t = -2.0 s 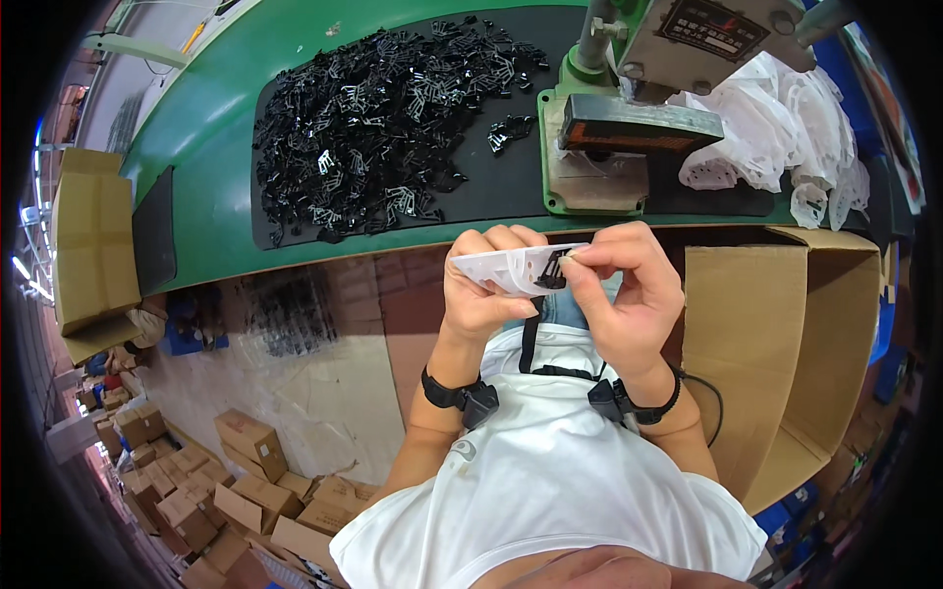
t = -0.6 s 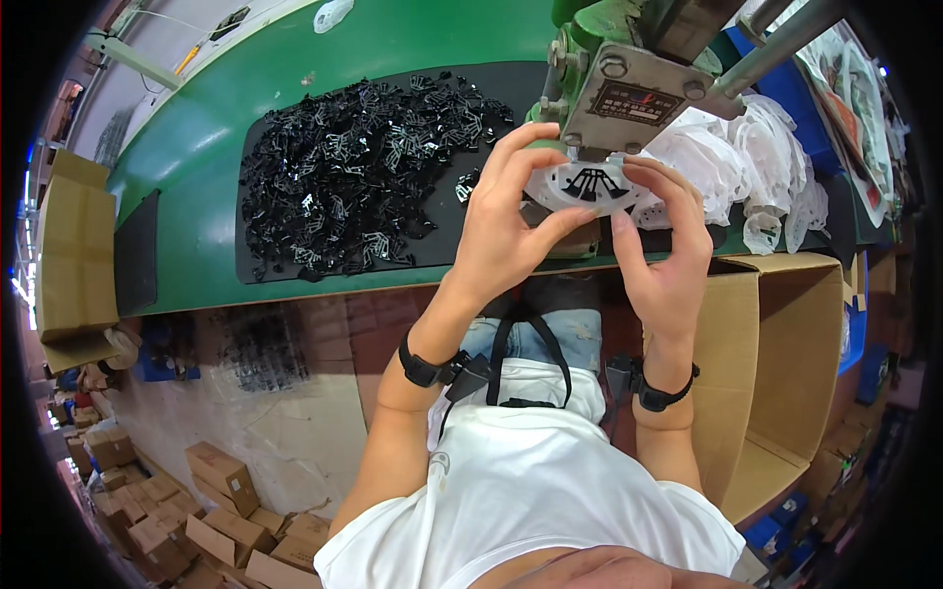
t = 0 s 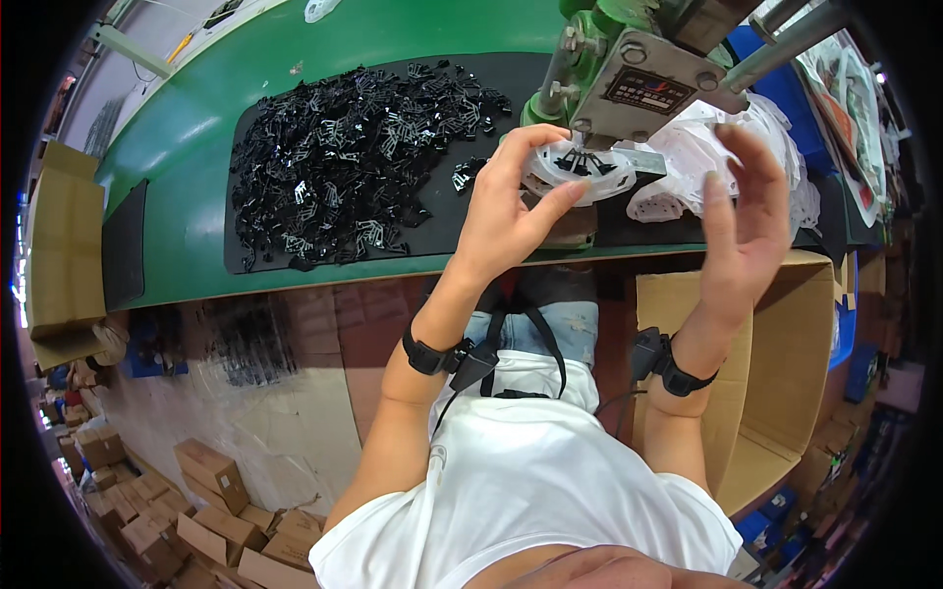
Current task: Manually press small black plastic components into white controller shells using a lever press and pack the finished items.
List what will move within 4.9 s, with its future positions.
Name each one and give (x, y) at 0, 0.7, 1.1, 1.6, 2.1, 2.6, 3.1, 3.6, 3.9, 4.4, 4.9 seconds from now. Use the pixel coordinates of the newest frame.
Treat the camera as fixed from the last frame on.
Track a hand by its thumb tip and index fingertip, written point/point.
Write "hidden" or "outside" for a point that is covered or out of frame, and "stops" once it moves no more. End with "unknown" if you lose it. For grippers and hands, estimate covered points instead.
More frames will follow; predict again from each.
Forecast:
white controller shell: (581, 169) (575, 174) (577, 176) (562, 192) (467, 10) (428, 44) (408, 44) stops
white controller shell: hidden hidden hidden hidden hidden hidden (681, 155) (721, 159) (552, 320) (441, 330) (443, 288)
press lever with red knob: (788, 41) (839, 128) (730, 243) (846, 147) (780, 53) stops
small black plastic component: (584, 162) (577, 167) (582, 171) (567, 189) hidden hidden hidden hidden hidden hidden hidden
left hand: (577, 190)/(557, 143) (571, 193)/(549, 144) (584, 199)/(559, 147) (560, 214)/(542, 168) outside/(446, 6) (439, 33)/(423, 20) (528, 303)/(535, 289) (539, 298)/(543, 289) (553, 371)/(551, 271) (443, 350)/(424, 323) (457, 309)/(435, 281)

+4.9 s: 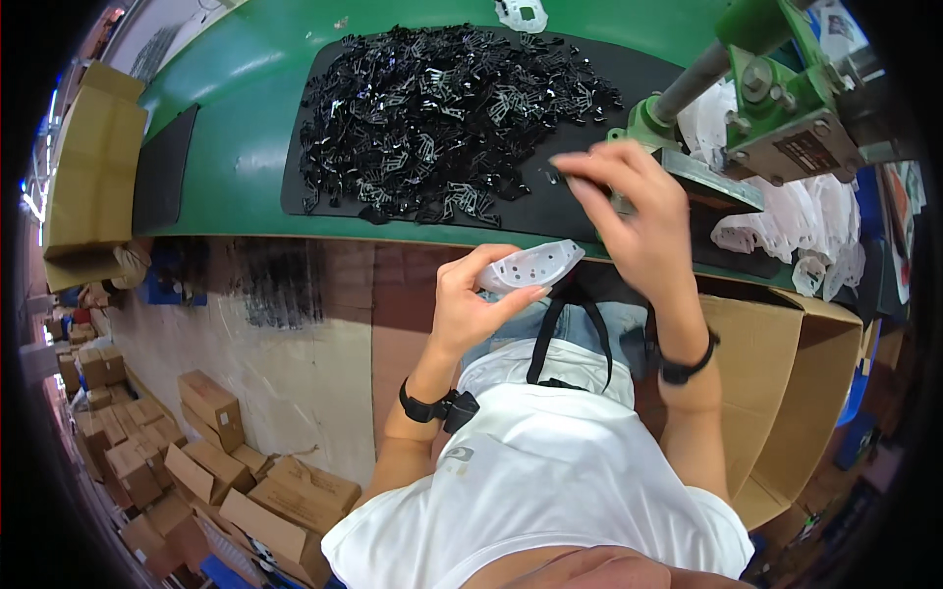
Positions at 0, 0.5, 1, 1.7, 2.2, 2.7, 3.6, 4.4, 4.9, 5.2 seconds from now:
white controller shell: (530, 267) (589, 272) (605, 275) (656, 248) (694, 190) (686, 186) (687, 186) (686, 186) (686, 186) (688, 194)
press lever with red knob: (893, 149) (893, 149) (893, 149) (893, 149) (893, 149) (876, 148) (829, 305) (902, 201) (813, 270) (911, 225)
small black plastic component: hidden (612, 271) (617, 278) (660, 247) (694, 181) (690, 178) (697, 184) (691, 181) (692, 183) (694, 194)
left hand: (540, 291)/(521, 258) (598, 303)/(585, 260) (613, 307)/(604, 263) (652, 280)/(642, 220) (687, 203)/(675, 154) (686, 201)/(668, 151) (692, 205)/(681, 157) (681, 200)/(672, 154) (686, 204)/(678, 156) (688, 215)/(681, 167)
right hand: (580, 189)/(572, 161) (621, 272)/(636, 258) (634, 277)/(645, 265) (668, 280)/(696, 244) (711, 234)/(735, 199) unknown

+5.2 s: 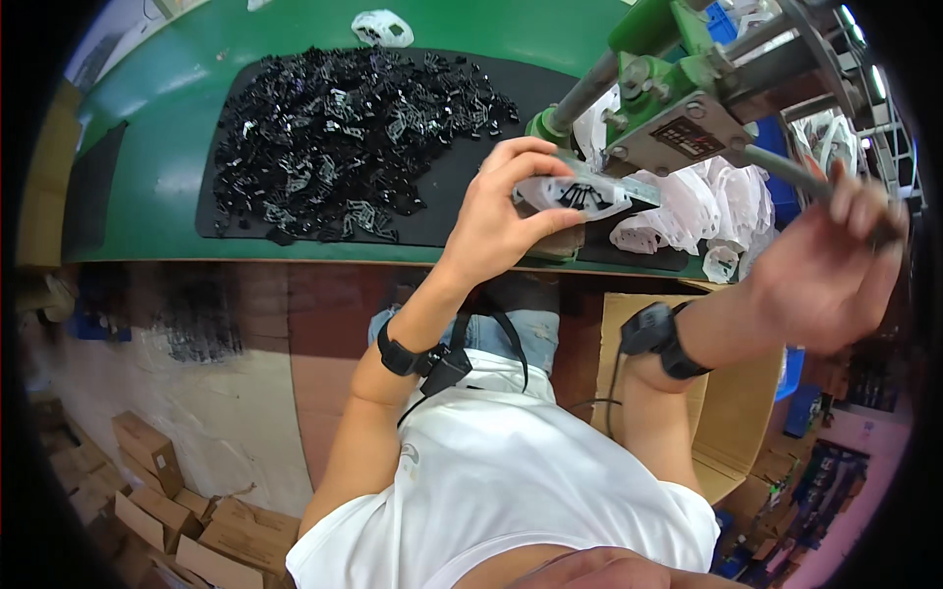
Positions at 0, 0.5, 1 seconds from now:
white controller shell: (575, 196) (438, 26) (455, 20)
press lever with red knob: (818, 187) (764, 107) (764, 107)
left hand: (577, 216)/(567, 172) (423, 7)/(409, 6) (448, 30)/(426, 3)
right hand: (889, 262)/(878, 217) (687, 265)/(695, 249) (651, 249)/(672, 228)

